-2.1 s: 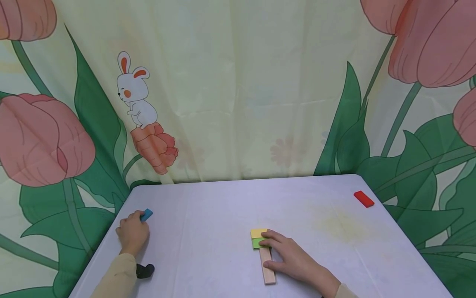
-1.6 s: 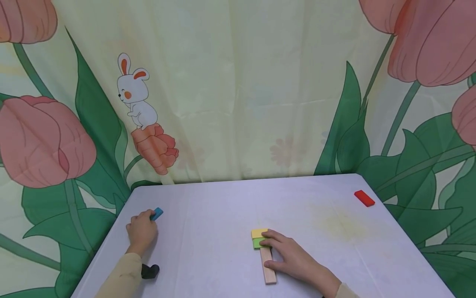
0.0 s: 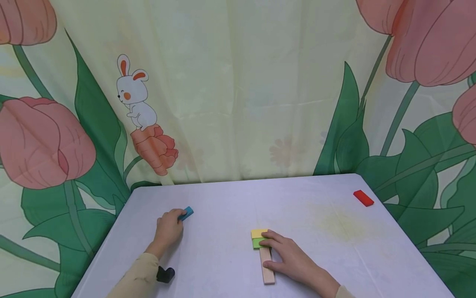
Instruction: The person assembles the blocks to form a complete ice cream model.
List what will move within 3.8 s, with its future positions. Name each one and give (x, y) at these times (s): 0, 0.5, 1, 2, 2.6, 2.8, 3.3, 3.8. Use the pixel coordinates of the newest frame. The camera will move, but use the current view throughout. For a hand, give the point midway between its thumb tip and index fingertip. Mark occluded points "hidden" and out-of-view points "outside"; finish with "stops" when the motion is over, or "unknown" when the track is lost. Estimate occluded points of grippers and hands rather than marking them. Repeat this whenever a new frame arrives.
blue wooden block: (187, 213) (199, 213) (210, 213) (227, 215) (238, 215) (243, 215) (252, 218) (259, 221)
left hand: (184, 218) (197, 219) (209, 218) (226, 219) (238, 221) (243, 221) (252, 222) (257, 224)

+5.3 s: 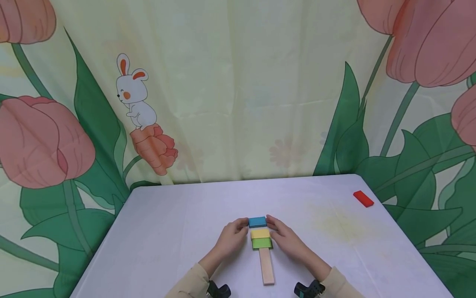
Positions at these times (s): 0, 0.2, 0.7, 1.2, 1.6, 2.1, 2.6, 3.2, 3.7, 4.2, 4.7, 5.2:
red wooden block: (364, 199) (364, 199) (364, 199) (364, 199) (364, 199) (364, 199) (364, 199) (364, 199) (364, 198) (362, 198) (355, 197) (343, 196)
left hand: (251, 224) (251, 225) (252, 228) (252, 232) (264, 241) (269, 251) stops
right hand: (271, 224) (271, 225) (273, 227) (274, 228) (277, 229) (296, 224) (315, 213) (342, 201) (370, 202) (374, 203) (367, 202) (354, 199)

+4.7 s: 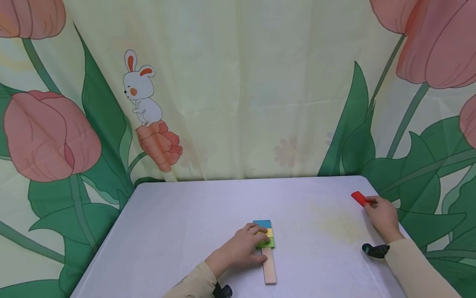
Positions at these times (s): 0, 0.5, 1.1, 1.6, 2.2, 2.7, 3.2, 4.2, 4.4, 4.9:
red wooden block: (360, 199) (348, 197) (332, 197) (319, 198) (308, 199) (294, 201) (284, 203) (266, 209) (262, 211) (261, 212)
right hand: (372, 204) (359, 201) (342, 201) (330, 200) (317, 201) (304, 202) (293, 203) (275, 209) stops

